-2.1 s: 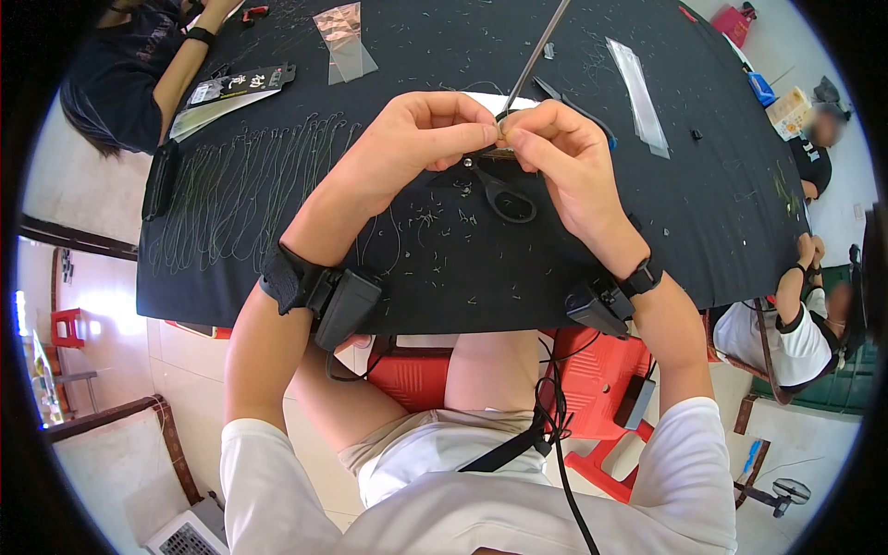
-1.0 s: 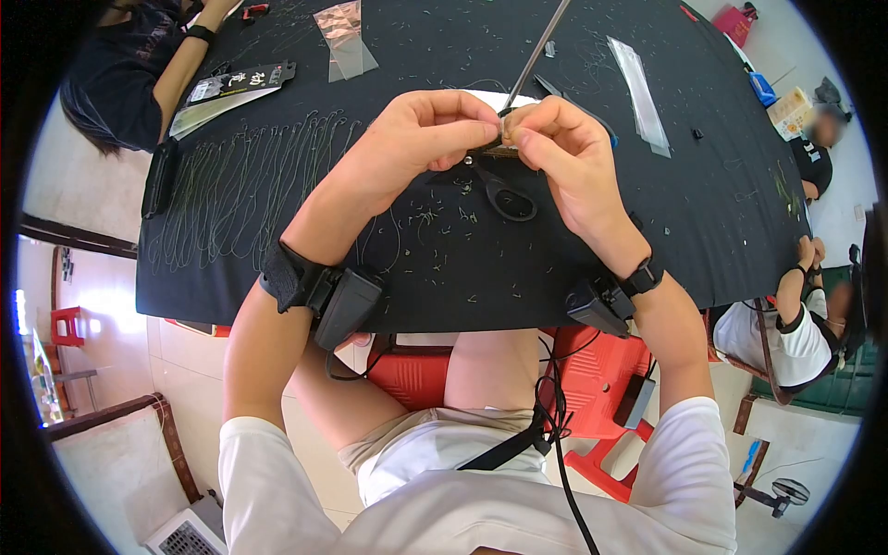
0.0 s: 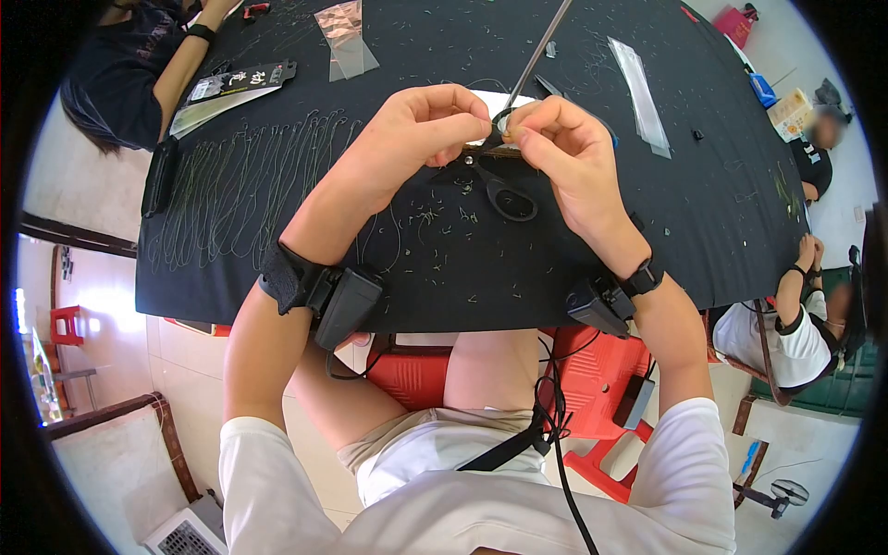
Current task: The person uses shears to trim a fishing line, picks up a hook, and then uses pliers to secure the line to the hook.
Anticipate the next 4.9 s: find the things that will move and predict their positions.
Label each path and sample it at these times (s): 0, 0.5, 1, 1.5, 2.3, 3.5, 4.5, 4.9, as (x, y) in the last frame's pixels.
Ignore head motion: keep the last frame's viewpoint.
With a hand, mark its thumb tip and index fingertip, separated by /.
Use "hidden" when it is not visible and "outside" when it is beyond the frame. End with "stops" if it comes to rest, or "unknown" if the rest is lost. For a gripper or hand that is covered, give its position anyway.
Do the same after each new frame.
left hand: (481, 125)/(489, 127) (489, 121)/(494, 122) (488, 123)/(497, 126) (490, 121)/(493, 126) (490, 126)/(497, 130) (489, 122)/(496, 130) (497, 136)/(503, 138) (498, 135)/(504, 140)
right hand: (522, 138)/(524, 131) (520, 139)/(518, 134) (520, 140)/(516, 134) (519, 140)/(515, 134) (512, 148)/(504, 143) (514, 150)/(500, 146) (514, 151)/(500, 147) (520, 155)/(507, 151)

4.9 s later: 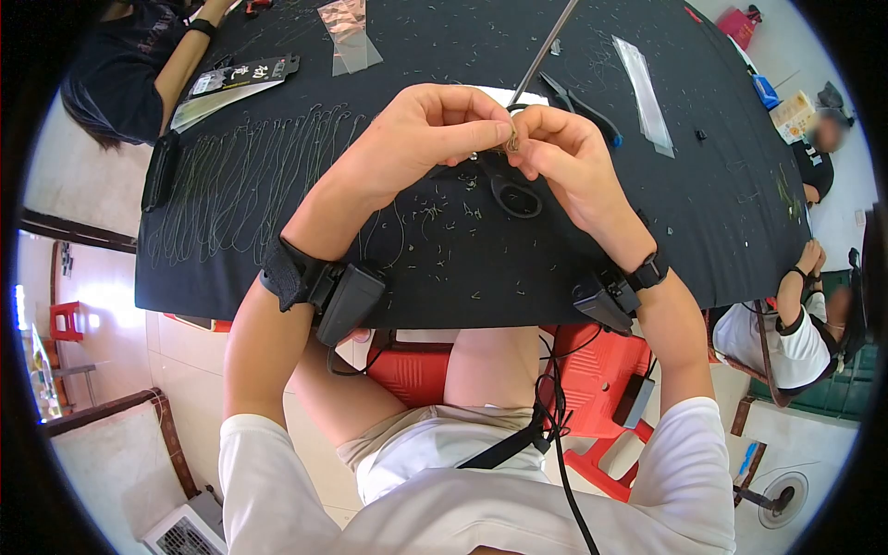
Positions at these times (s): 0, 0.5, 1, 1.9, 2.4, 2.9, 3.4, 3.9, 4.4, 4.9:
small metal fishing hook: (516, 143) (506, 140) (511, 145) (520, 138) (512, 135) (510, 125) stops
left hand: (504, 131)/(510, 136) (500, 125)/(503, 131) (504, 128)/(507, 137) (509, 139)/(512, 137) (503, 127)/(507, 131) (498, 117)/(499, 118) (497, 116)/(502, 117) (498, 114)/(500, 120) (497, 118)/(503, 119) (500, 110)/(503, 122)
right hand: (525, 151)/(513, 147) (520, 149)/(508, 141) (519, 153)/(511, 147) (524, 146)/(521, 143) (524, 143)/(514, 137) (525, 129)/(507, 121) stops

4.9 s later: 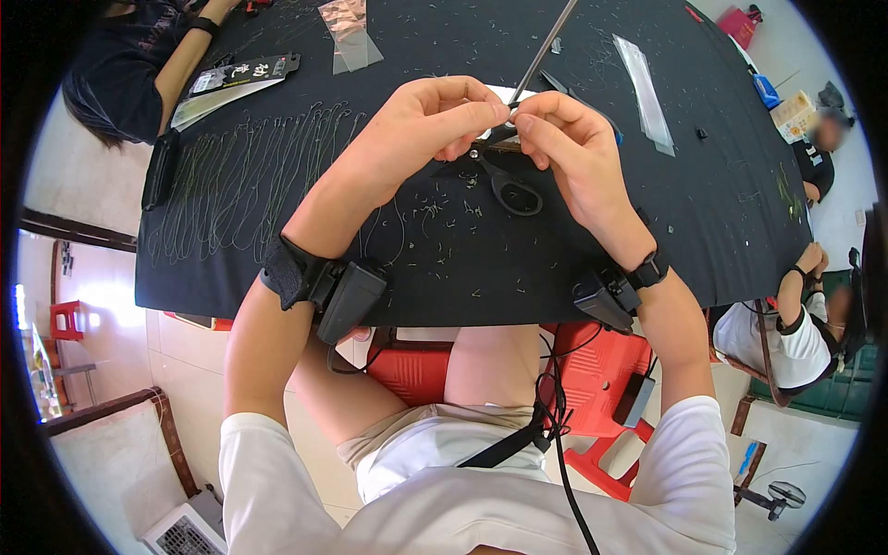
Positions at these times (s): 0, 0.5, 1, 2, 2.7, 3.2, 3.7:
left hand: (500, 107)/(504, 119) (495, 104)/(498, 125) (494, 106)/(498, 128) (503, 122)/(503, 122) (502, 124)/(503, 118) (497, 125)/(498, 122) (504, 129)/(505, 121)

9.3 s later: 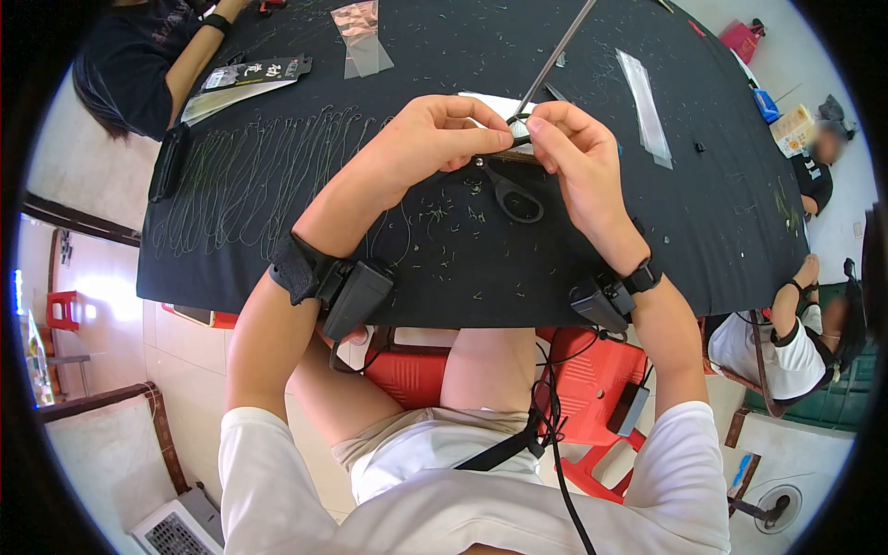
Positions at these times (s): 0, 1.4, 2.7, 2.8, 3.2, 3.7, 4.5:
small metal fishing hook: (526, 123) (510, 139) (525, 130) (521, 134) (509, 148) (506, 150) (517, 128)
thin green fishing line: (515, 135) (468, 117) (481, 121) (491, 120) (499, 148) (500, 148) (504, 125)
left hand: (504, 139)/(507, 139) (412, 51)/(464, 24) (443, 72)/(473, 26) (469, 103)/(491, 48) (479, 158)/(496, 134) (485, 149)/(486, 145) (488, 123)/(492, 124)
right hand: (536, 123)/(528, 120) (516, 140)/(513, 135) (533, 133)/(525, 130) (529, 137)/(522, 134) (520, 142)/(512, 146) (519, 142)/(511, 150) (532, 131)/(523, 122)

